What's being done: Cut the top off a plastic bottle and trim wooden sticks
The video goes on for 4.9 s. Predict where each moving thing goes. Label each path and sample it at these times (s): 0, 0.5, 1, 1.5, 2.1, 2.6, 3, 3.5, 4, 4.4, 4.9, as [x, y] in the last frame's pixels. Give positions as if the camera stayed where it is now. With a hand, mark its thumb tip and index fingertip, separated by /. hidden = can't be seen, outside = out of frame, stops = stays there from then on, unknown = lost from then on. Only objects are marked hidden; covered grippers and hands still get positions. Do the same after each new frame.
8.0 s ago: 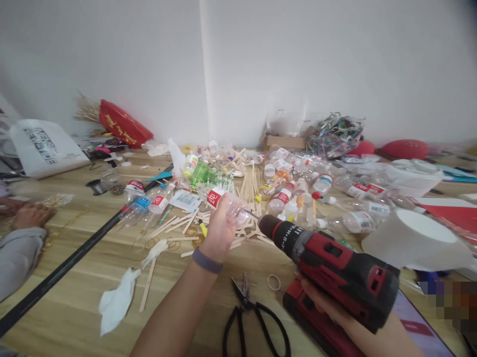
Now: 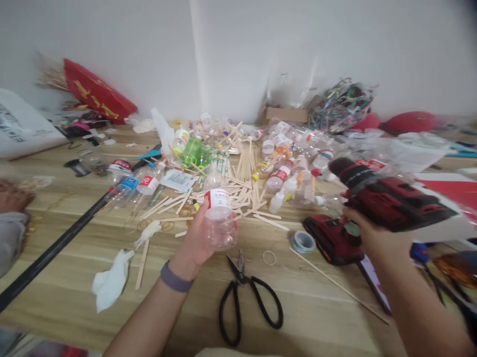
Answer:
clear plastic bottle with red and white label: [219, 210] [225, 212] [226, 216] [212, 214] [208, 214] [210, 215] [208, 212] [203, 210] [223, 221] [240, 232] [230, 230]
black-handled scissors: [246, 291] [246, 291] [246, 291] [242, 293] [279, 278] [271, 262] [269, 259] [296, 291] [319, 296] [322, 284] [322, 284]
left hand: [207, 200]/[228, 206] [213, 200]/[233, 206] [215, 202]/[229, 205] [209, 205]/[217, 205] [203, 207]/[212, 205] [209, 207]/[212, 202] [209, 207]/[211, 202] [189, 200]/[205, 198] [212, 211]/[232, 216] [234, 229]/[248, 240] [226, 226]/[239, 228]

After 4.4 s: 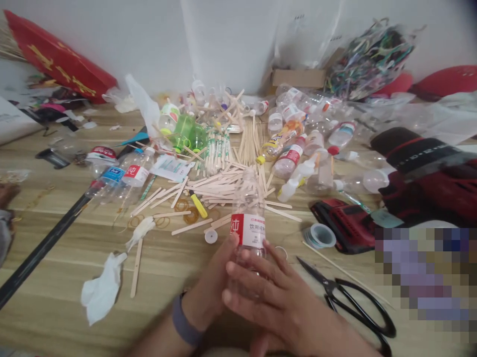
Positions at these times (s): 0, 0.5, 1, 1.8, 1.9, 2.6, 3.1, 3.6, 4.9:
clear plastic bottle with red and white label: [248, 236] [236, 235] [228, 245] [198, 215] [194, 209] [187, 207] stops
black-handled scissors: [343, 297] [343, 297] [343, 297] [343, 297] [343, 297] [343, 297] [339, 295] [344, 305] [298, 311]
left hand: [239, 232]/[257, 244] [230, 234]/[246, 230] [223, 237]/[239, 237] [206, 236]/[199, 218] [202, 222]/[194, 204] [227, 218]/[231, 227] [226, 216]/[229, 216] [231, 212]/[229, 214] [290, 307]/[293, 311]
right hand: outside/[224, 298] [291, 242]/[283, 239] [285, 254]/[291, 260] [274, 228]/[274, 236] [274, 230]/[274, 238] [271, 266]/[272, 273] [314, 287]/[309, 285] [368, 299]/[338, 277] [312, 286]/[301, 280]

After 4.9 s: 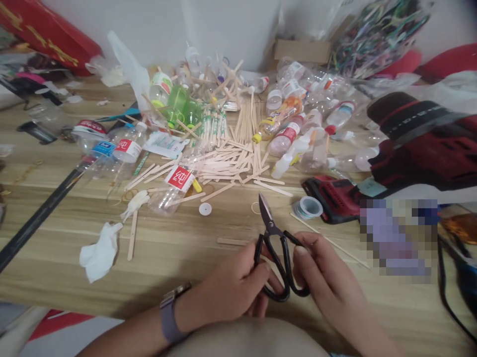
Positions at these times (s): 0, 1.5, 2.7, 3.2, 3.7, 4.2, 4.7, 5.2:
black-handled scissors: [277, 248] [269, 232] [264, 236] [254, 231] [256, 233] [257, 234] stops
flat wooden craft stick: [234, 242] [252, 242] stops
left hand: [274, 261]/[276, 266] [242, 256]/[242, 257] [247, 259]/[245, 261] unknown
right hand: [295, 244]/[286, 241] [278, 231]/[281, 237] [282, 238]/[278, 246] [271, 226]/[272, 235] [268, 227]/[270, 236] [271, 230]/[272, 241] [274, 231]/[275, 243] [276, 233]/[275, 243]

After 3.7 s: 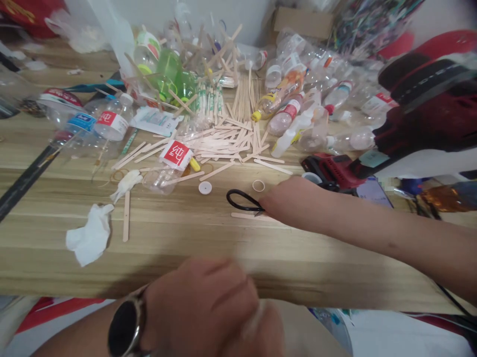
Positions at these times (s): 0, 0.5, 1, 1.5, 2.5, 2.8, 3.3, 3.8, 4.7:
black-handled scissors: [262, 206] [263, 208] [265, 208] [265, 209] [260, 218] [286, 229] [285, 233] [263, 221] [285, 232]
left hand: [249, 305]/[249, 287] [252, 249]/[246, 236] [252, 247]/[246, 236] [247, 245]/[245, 238] unknown
right hand: [271, 203]/[272, 211] [275, 205]/[275, 216] [277, 206]/[278, 218] [279, 207]/[278, 218] [277, 220]/[279, 235] [267, 219]/[274, 233] [269, 221]/[274, 235] [278, 224]/[278, 237] [267, 217]/[273, 233]

